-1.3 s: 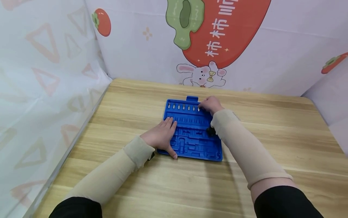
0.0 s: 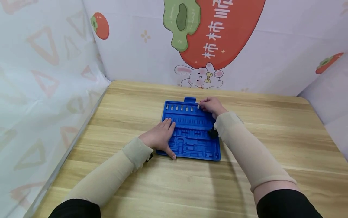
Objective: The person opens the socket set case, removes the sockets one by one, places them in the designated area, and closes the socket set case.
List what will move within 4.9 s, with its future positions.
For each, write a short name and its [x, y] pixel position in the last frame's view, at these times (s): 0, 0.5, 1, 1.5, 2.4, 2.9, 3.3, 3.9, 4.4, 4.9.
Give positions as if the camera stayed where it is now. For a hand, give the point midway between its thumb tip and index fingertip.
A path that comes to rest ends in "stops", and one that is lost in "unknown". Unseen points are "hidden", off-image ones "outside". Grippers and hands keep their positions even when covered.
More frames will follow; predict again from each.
small silver bit socket: [198, 107] [207, 106] [216, 107] [227, 111] [228, 116] stops
right hand: [200, 103] [207, 102] [217, 104] [227, 108] [229, 115] [229, 115] [222, 106] [194, 107] stops

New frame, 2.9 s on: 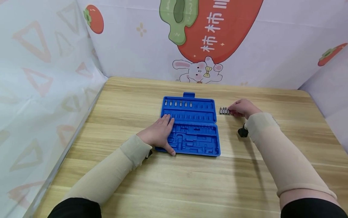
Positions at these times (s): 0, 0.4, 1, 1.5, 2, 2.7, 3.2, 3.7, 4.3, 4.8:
small silver bit socket: [191, 105] [191, 105] [191, 105] [191, 105] [191, 105] [192, 104] [196, 100] [207, 100] [226, 104] [238, 107]
right hand: [229, 110] [221, 101] [193, 102] [191, 103] [191, 103] [193, 101] [197, 96] [207, 96] [227, 101] [238, 104]

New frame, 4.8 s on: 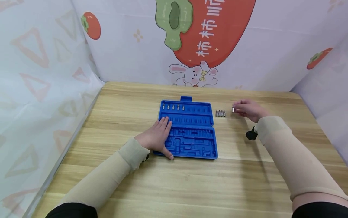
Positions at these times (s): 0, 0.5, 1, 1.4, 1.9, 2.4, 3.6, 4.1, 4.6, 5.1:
small silver bit socket: [233, 110] [232, 114] [228, 114] stops
small silver bit socket: [183, 108] [183, 108] [183, 108] [183, 108] [183, 108] [183, 108] [183, 108] [184, 108] [185, 103] [195, 103]
right hand: [233, 107] [232, 112] [229, 112] [227, 112] [227, 112] [212, 101] [184, 105] [184, 105] [186, 100] [195, 99]

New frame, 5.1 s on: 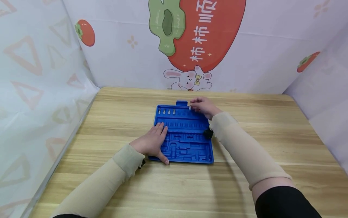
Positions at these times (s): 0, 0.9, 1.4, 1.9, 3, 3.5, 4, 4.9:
small silver bit socket: [190, 107] [212, 108] [225, 112] [226, 118] stops
right hand: [190, 103] [213, 105] [225, 109] [226, 114] [224, 115] [205, 106] [178, 108] [174, 110]

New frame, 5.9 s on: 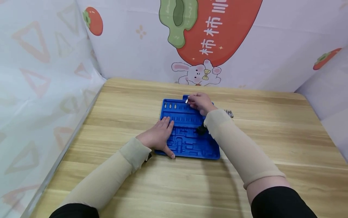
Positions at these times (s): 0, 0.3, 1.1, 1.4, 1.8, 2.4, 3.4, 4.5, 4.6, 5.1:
small silver bit socket: [187, 101] [192, 100] [211, 102] [217, 102] [231, 104] [237, 114] stops
right hand: [189, 97] [193, 96] [211, 97] [218, 98] [231, 101] [236, 110] [235, 112] [185, 102] [182, 102] [177, 104]

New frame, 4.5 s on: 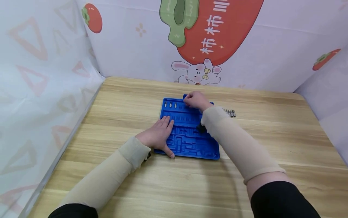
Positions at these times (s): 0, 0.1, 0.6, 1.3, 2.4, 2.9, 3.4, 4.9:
small silver bit socket: [176, 105] [176, 105] [176, 105] [175, 105] [183, 100] [196, 99] [217, 102] hidden
right hand: [184, 101] [181, 102] [177, 103] [175, 102] [183, 96] [196, 94] [218, 97] unknown

